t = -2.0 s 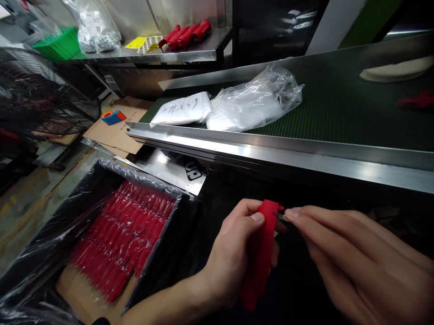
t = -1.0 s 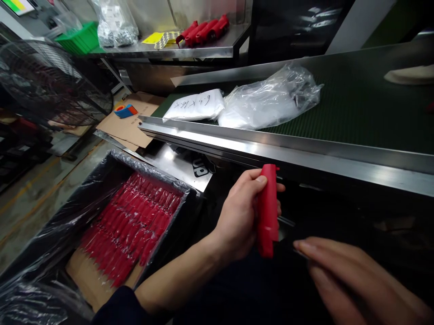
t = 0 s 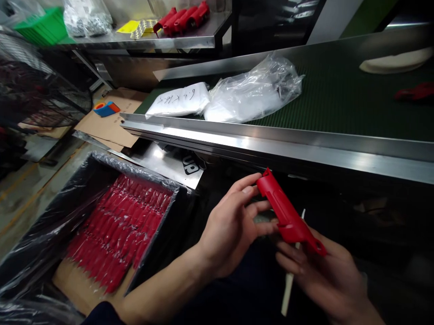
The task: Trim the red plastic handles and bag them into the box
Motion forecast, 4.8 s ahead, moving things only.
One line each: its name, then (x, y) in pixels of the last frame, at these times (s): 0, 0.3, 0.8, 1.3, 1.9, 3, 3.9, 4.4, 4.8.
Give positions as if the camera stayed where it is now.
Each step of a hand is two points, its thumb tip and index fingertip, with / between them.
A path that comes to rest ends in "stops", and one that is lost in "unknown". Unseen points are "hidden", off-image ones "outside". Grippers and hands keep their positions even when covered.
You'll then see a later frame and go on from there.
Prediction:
red plastic handle: (288, 213) (284, 211) (260, 205) (262, 229) (266, 242) (260, 262) (260, 269) (307, 146) (341, 107)
red plastic handle: (416, 93) (416, 93) (416, 93) (416, 93) (416, 93) (416, 93) (416, 93) (416, 93) (432, 86)
slim trimming knife: (294, 264) (292, 258) (296, 241) (343, 216) (365, 216) (357, 236) (343, 201) outside outside
left hand: (254, 188)/(264, 177) (251, 185)/(261, 176) (281, 205)/(267, 183) (288, 223)/(272, 191) (297, 249)/(283, 203) (277, 235)/(300, 218) (263, 229)/(291, 234) (356, 145)/(364, 97) (366, 108)/(360, 85)
right hand: (300, 226)/(289, 227) (302, 224)/(294, 224) (276, 239)/(270, 235) (313, 224)/(299, 197) (331, 227)/(322, 199) (330, 244)/(324, 219) (345, 228)/(347, 205) outside (433, 101)/(416, 92)

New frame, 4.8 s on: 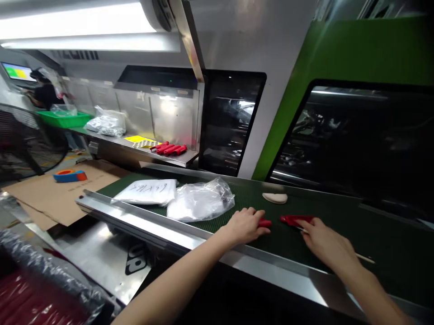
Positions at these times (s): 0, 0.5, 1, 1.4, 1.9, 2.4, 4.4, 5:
red plastic handle: (262, 223) (258, 222) (255, 229) stops
red plastic handle: (297, 220) (291, 217) outside outside outside outside outside outside
slim trimming knife: (336, 245) (336, 245) (302, 291) outside outside outside hidden outside
left hand: (268, 231)/(264, 214) (261, 208)/(265, 209) outside/(246, 285) outside outside outside outside/(203, 313) outside

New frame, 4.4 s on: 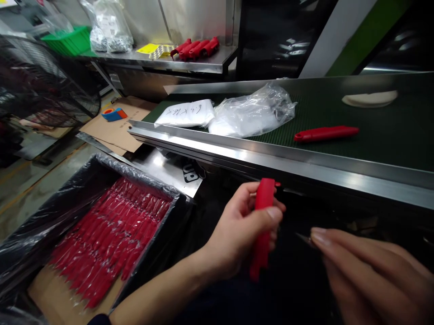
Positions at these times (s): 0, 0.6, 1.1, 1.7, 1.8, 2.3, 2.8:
red plastic handle: (262, 227) (272, 253) (274, 258) (273, 263) (274, 263) (269, 264) (267, 269)
slim trimming knife: hidden (360, 241) (372, 247) (360, 246) (360, 245) (318, 226) (313, 221)
left hand: (283, 209)/(274, 194) (311, 262)/(286, 229) (308, 254)/(292, 226) (308, 262)/(301, 239) (317, 286)/(306, 251) (292, 252)/(298, 232) (274, 231)/(312, 234)

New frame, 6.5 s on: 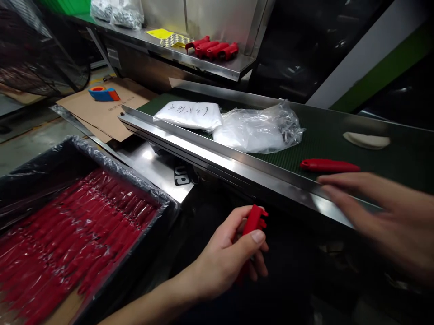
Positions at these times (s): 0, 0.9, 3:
red plastic handle: (250, 239) (228, 223) (264, 250)
left hand: (265, 230)/(264, 213) (232, 219)/(240, 209) (237, 231)/(234, 232)
right hand: (328, 196)/(320, 180) (273, 161)/(269, 150) (282, 298)/(274, 282)

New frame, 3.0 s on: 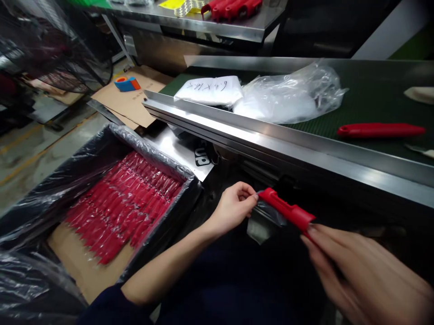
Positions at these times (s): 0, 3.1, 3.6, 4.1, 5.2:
red plastic handle: (380, 131) (380, 131) (365, 110) (225, 195) (238, 195)
small clear plastic bag: hidden hidden hidden (312, 145) (277, 187)

